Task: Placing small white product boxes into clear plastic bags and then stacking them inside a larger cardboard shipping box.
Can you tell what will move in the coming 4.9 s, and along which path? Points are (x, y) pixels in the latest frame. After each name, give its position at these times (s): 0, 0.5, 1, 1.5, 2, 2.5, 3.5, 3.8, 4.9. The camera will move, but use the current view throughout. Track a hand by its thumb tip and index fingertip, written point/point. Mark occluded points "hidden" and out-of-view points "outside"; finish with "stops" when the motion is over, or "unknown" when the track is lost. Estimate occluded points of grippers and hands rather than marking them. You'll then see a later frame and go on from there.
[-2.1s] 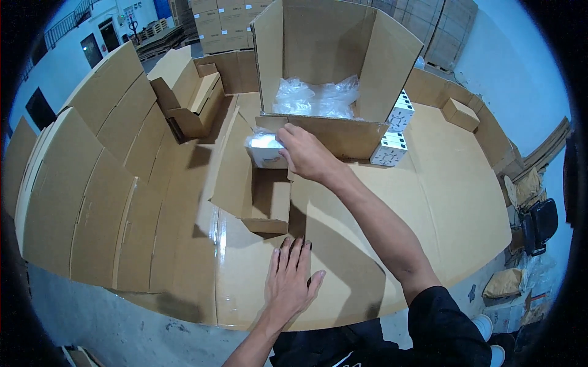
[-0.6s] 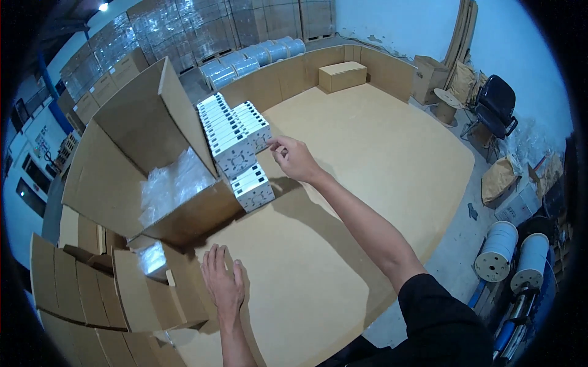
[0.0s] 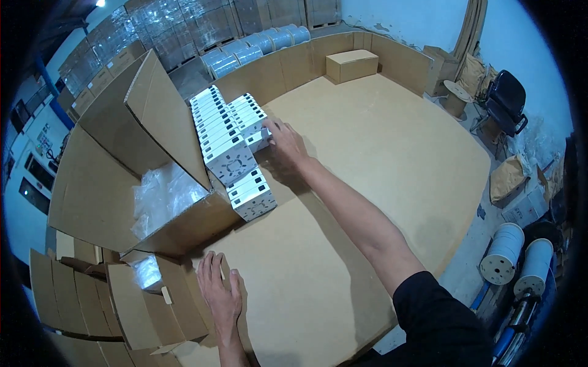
small white product box: (259, 139) (289, 165) (255, 249) (218, 269) (219, 257) (224, 263) (217, 271) stops
left hand: (233, 273)/(220, 257) (237, 274)/(225, 258) (233, 280)/(224, 268) (201, 273)/(206, 262) (217, 271)/(202, 256) (221, 276)/(209, 264) (138, 160)/(138, 158) (158, 196)/(153, 183) (125, 238)/(130, 233)
right hand: (274, 142)/(264, 126) (306, 162)/(296, 152) (275, 237)/(261, 225) (241, 272)/(227, 262) (246, 257)/(246, 247) (251, 260)/(248, 246) (269, 257)/(256, 243) (271, 258)/(259, 245) (271, 249)/(268, 238)

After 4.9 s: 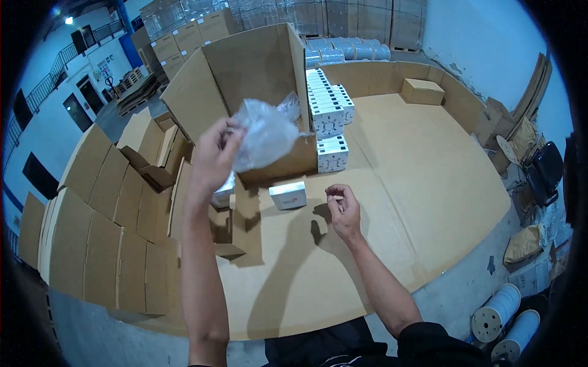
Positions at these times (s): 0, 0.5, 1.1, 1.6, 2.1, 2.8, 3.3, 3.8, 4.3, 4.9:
clear plastic bag: (264, 134) (297, 229) (297, 239) (302, 233) (311, 231) (305, 242) (287, 221) (288, 222) (294, 230) (287, 236)
left hand: (240, 133)/(242, 133) (286, 223)/(290, 222) (294, 228)/(292, 224) (302, 235)/(295, 228) (303, 243)/(297, 237) (287, 230)/(284, 218) (274, 218)/(274, 222) (273, 217)/(272, 220) (275, 222)/(272, 222) (255, 217)/(257, 216)
right hand: (329, 198)/(329, 190) (301, 232)/(303, 210) (307, 219)/(306, 214) (311, 214)/(310, 207) (317, 206)/(316, 205) (313, 209)/(310, 206) (307, 212)/(312, 204) (310, 208)/(310, 218) (315, 203)/(308, 208) (309, 212)/(307, 224)

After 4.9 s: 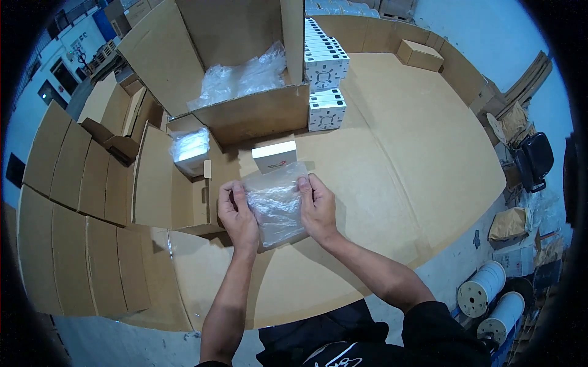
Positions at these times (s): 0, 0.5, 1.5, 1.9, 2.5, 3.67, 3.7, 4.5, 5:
small white product box: (275, 156) (275, 156) (275, 156) (275, 156) (275, 156) (281, 139) (281, 142) (280, 182) (272, 165)
clear plastic bag: (276, 206) (284, 198) (283, 207) (272, 201) (276, 191) (275, 193) (274, 193) (286, 210) (277, 187)
left hand: (236, 185)/(239, 183) (286, 202)/(266, 187) (288, 206)/(269, 192) (293, 215)/(266, 187) (289, 213)/(267, 187) (287, 213)/(266, 182) (287, 213)/(266, 183) (273, 192)/(268, 183) (260, 171)/(261, 167)
right hand: (301, 177)/(298, 191) (325, 158)/(317, 155) (295, 196)/(294, 188) (275, 185)/(272, 179) (312, 143)/(301, 129) (309, 143)/(313, 137) (309, 143)/(313, 137) (291, 163)/(294, 158) (295, 156)/(293, 155)

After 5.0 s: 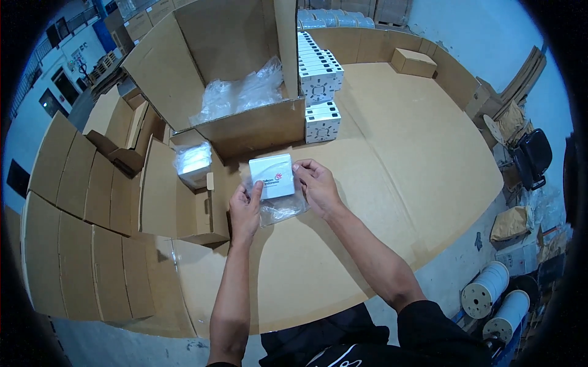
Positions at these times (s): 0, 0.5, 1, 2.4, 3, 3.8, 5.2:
small white product box: (272, 176) (275, 189) (269, 184) (276, 194) (280, 193) (277, 194) (197, 162)
clear plastic bag: (277, 197) (275, 186) (268, 179) (274, 191) (280, 191) (277, 192) (193, 162)
left hand: (260, 182)/(262, 179) (242, 177)/(253, 166) (269, 184)/(255, 164) (259, 183)/(254, 188) (265, 189)/(256, 179) (282, 194)/(274, 182) (275, 278)/(255, 253)
right hand: (294, 167)/(291, 166) (298, 162)/(296, 161) (287, 178)/(286, 160) (292, 194)/(284, 187) (289, 189)/(285, 179) (293, 193)/(284, 179) (221, 160)/(218, 150)

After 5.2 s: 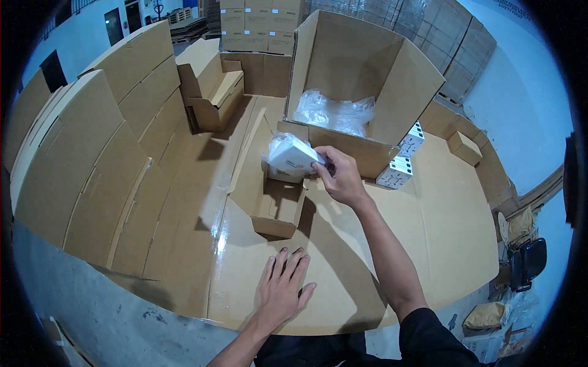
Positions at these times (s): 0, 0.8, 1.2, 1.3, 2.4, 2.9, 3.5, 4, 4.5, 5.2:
small white product box: (295, 156) (287, 167) stops
clear plastic bag: (290, 154) (286, 165) stops
small white product box: hidden hidden hidden hidden (404, 141) (421, 183) (360, 199) (354, 187) (352, 194) (362, 193)
left hand: (313, 287)/(306, 259) (313, 285)/(306, 258) (317, 273)/(315, 246) (324, 265)/(324, 238) (335, 208)/(337, 190) (339, 210)/(341, 195) (332, 189)/(337, 192) (338, 194)/(334, 178) (332, 202)/(331, 187) (354, 145)/(352, 146)
right hand: (315, 165)/(315, 154) (300, 175)/(300, 164) (368, 196)/(368, 183) (391, 190)/(390, 183) (404, 148)/(407, 136) (421, 189)/(422, 179) (363, 209)/(364, 195) (360, 204)/(365, 195) (360, 206)/(367, 192) (373, 211)/(374, 195)

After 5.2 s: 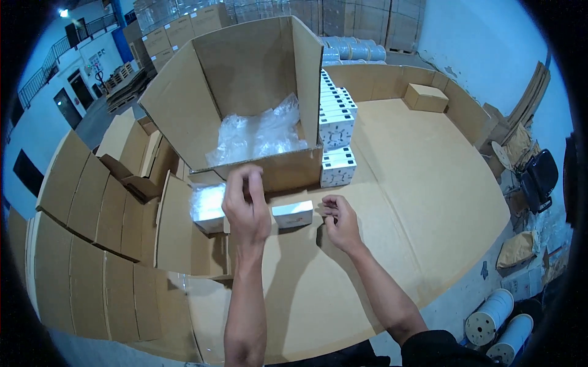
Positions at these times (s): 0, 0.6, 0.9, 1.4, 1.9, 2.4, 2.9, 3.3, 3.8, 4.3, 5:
clear plastic bag: hidden hidden (262, 147) (251, 129) (239, 75) (289, 208) (284, 241) (284, 246) (296, 249) (304, 249) (308, 252)
left hand: (254, 174)/(257, 173) (259, 148)/(269, 136) (259, 149)/(262, 142) (244, 106)/(241, 103) (213, 84)/(204, 83) (271, 235)/(261, 230) (272, 233)/(276, 231) (262, 229)/(268, 227) (273, 233)/(275, 231) (285, 238)/(282, 231) (305, 250)/(299, 243)
right hand: (332, 215)/(326, 199) (333, 221)/(327, 207) (332, 221)/(326, 207) (332, 219)/(327, 206) (332, 219)/(331, 210) (321, 225)/(312, 216) (304, 235)/(303, 237) (303, 243)/(307, 241) (315, 234)/(316, 229) (316, 230)/(318, 234) (316, 244)/(319, 229)

